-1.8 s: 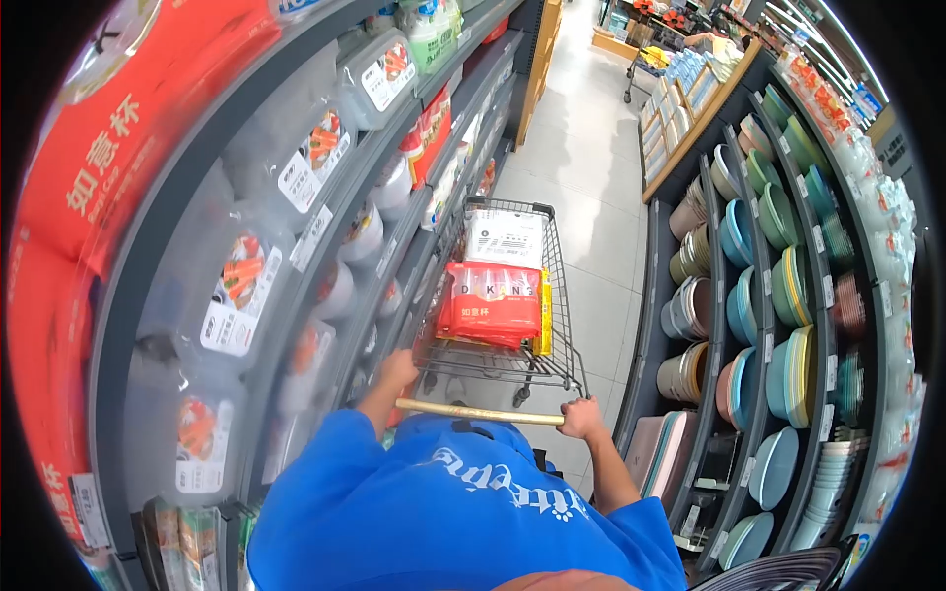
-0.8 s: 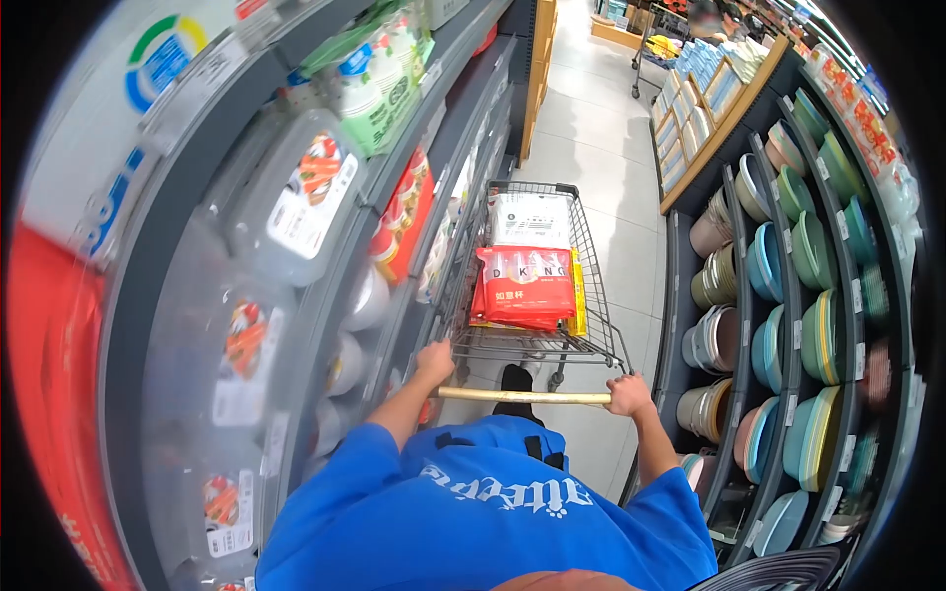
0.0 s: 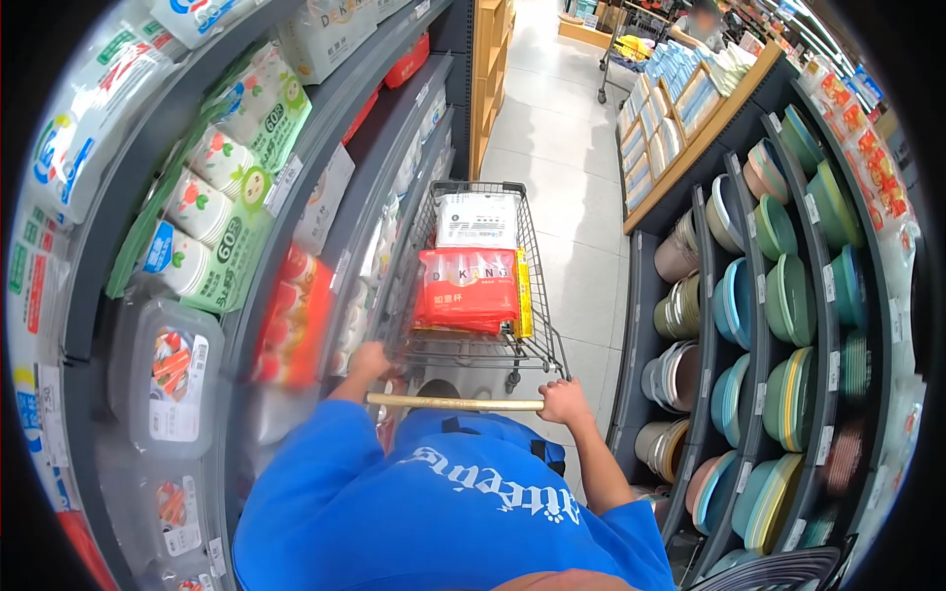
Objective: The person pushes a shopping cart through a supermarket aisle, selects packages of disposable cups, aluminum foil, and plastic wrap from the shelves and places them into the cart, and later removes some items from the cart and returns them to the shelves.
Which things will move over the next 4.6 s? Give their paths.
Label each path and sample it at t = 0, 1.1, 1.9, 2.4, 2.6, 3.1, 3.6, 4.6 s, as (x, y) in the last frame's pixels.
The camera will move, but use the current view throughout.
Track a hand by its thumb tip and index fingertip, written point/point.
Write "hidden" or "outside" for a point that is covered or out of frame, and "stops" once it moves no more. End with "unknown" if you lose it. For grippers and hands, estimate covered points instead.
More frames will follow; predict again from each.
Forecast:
wire shopping cart: (473, 300) (492, 206) (498, 166) (496, 173) (496, 173) (499, 172) (502, 171) (508, 167)
white DEKANG pack of clear cups: (328, 30) (328, 30) (328, 30) (328, 30) (328, 30) (332, 23) (348, 8) (489, 183)
left hand: (394, 367)/(381, 359) (415, 260)/(410, 257) (433, 220)/(432, 217) (455, 181)/(448, 172) (445, 32)/(432, 18) outside outside (469, 152)/(464, 154)
right hand: (543, 410)/(548, 399) (570, 303)/(571, 294) (584, 254)/(588, 245) stops

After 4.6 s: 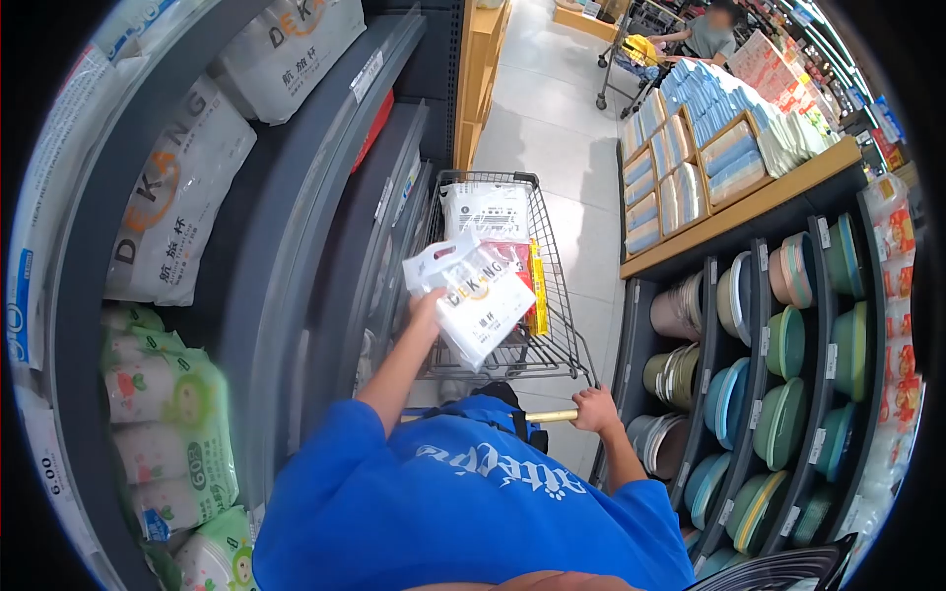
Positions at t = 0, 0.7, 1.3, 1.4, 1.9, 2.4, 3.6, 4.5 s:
wire shopping cart: (495, 295) (496, 296) (492, 298) (491, 301) (489, 314) (488, 336) (486, 449) (457, 496)
white DEKANG pack of clear cups: (473, 295) (493, 195) stops
left hand: (445, 291)/(440, 283) (449, 311)/(441, 313) (449, 349)/(446, 345) (450, 354)/(447, 352) (445, 363)/(437, 368) (444, 394)/(438, 393) (423, 489)/(419, 482) (401, 525)/(390, 509)
right hand: (574, 416)/(579, 405) (576, 415)/(583, 404) (577, 414)/(582, 402) (576, 415)/(581, 401) (569, 420)/(572, 407) (567, 437)/(570, 427) (556, 518)/(554, 512) (542, 556)/(539, 549)

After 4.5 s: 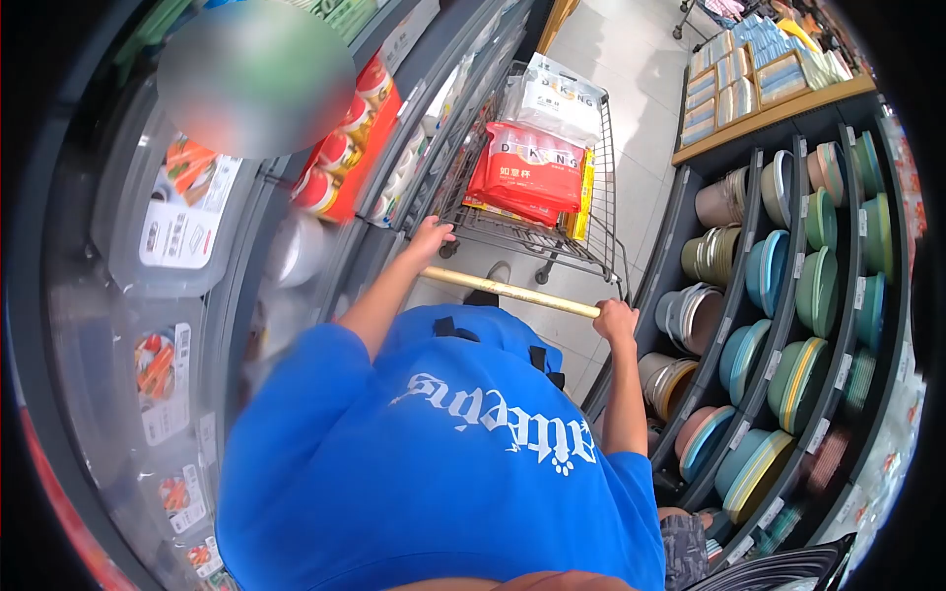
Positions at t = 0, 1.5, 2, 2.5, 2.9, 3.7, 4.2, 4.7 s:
wire shopping cart: (529, 189) (466, 299) (450, 337) (436, 367) (428, 379) (412, 418) (401, 428) (401, 437)
left hand: (449, 225)/(438, 216) (379, 357)/(380, 355) (371, 392)/(370, 389) (364, 425)/(362, 426) (361, 438)/(360, 439) (361, 484)/(359, 480) (347, 489)/(348, 487) (347, 494)/(342, 488)
right hand: (603, 317)/(598, 312) (511, 440)/(518, 434) (491, 468)/(493, 463) (471, 491)/(473, 484) (464, 504)/(466, 498) (459, 533)/(461, 526) (442, 539)/(443, 532) (438, 544)/(438, 536)

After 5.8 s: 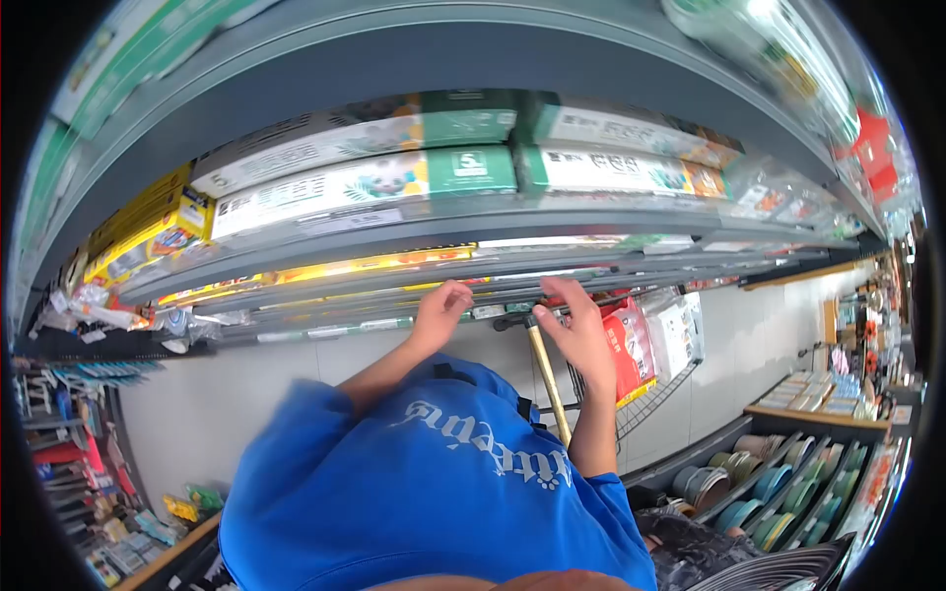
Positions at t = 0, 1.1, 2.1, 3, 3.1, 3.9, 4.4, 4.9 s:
white and green aluminum foil box: (362, 134) (353, 133) (564, 343) (562, 367) (560, 367) (648, 401) (630, 400) (630, 400)
left hand: (468, 298)/(468, 294) (371, 270)/(350, 230) (498, 325)/(481, 247) (525, 267)/(522, 294) (526, 270)/(521, 299) (507, 332)/(507, 326) (518, 349)/(523, 338) (529, 361)/(551, 331)
right hand: (539, 311)/(547, 281) (454, 146)/(469, 83) (699, 355)/(677, 332) (684, 412)/(681, 390) (689, 398)/(680, 386) (645, 425)/(636, 419) (636, 434)/(605, 434) (602, 476)/(612, 483)

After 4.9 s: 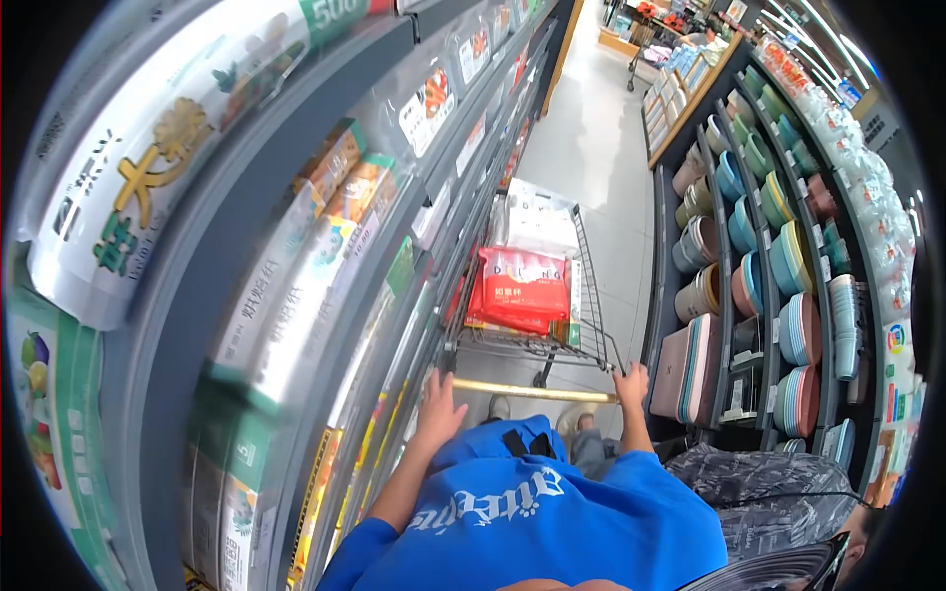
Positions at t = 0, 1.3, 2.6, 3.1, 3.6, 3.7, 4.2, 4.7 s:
wire shopping cart: (532, 303) (545, 272) (552, 232) (554, 212) (559, 191) (559, 188) (562, 173) (564, 159)
left hand: (464, 407)/(449, 374) (489, 351)/(486, 334) (500, 288)/(500, 269) (514, 226)/(508, 227) (526, 188)/(518, 188) (528, 183)/(520, 184) (531, 165)/(524, 169) (539, 149)/(528, 152)
right hand: (619, 372)/(632, 365) (629, 338)/(635, 329) (628, 291)/(631, 287) (637, 263)/(636, 262) (640, 232)/(639, 234) (640, 228)/(640, 229) (637, 205)/(636, 206) (628, 184)/(630, 185)

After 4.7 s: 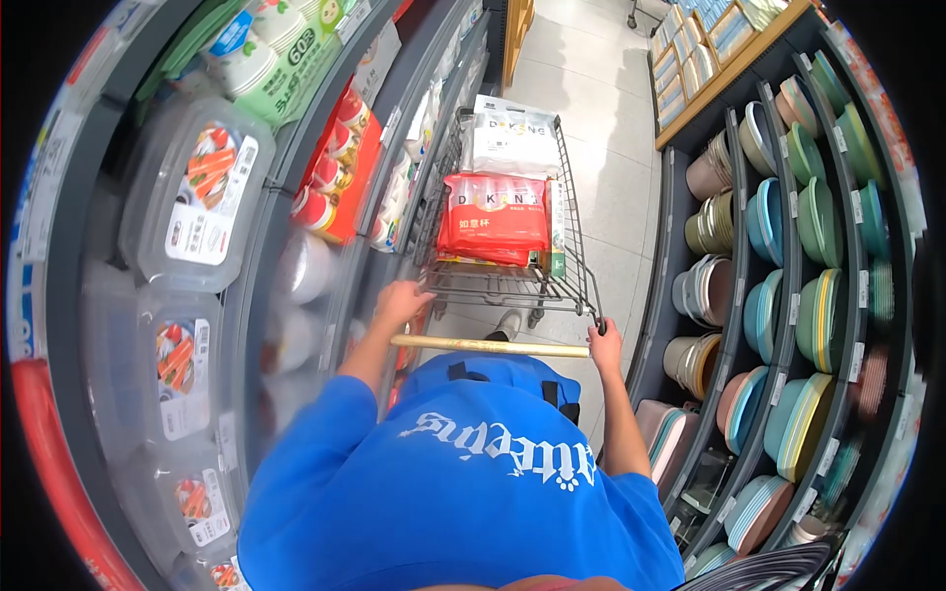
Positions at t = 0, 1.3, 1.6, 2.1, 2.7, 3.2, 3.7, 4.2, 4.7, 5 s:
wire shopping cart: (500, 233) (523, 146) (529, 123) (532, 90) (541, 62) (543, 59) (550, 58) (553, 62) (550, 72) (551, 74)
left hand: (433, 298)/(417, 300) (460, 194)/(442, 193) (471, 165)/(453, 164) (484, 127)/(465, 126) (502, 93)/(481, 92) (501, 84)/(482, 83) (503, 82)/(484, 81) (506, 83)/(492, 87) outside outside
right hand: (592, 327)/(597, 321) (615, 230)/(622, 217) (622, 206)/(629, 202) (628, 165)/(638, 166) (641, 136)/(647, 139) (628, 128)/(636, 129) (627, 125)/(636, 128) (630, 130)/(637, 131) (635, 125)/(641, 130) (639, 129)/(645, 130)

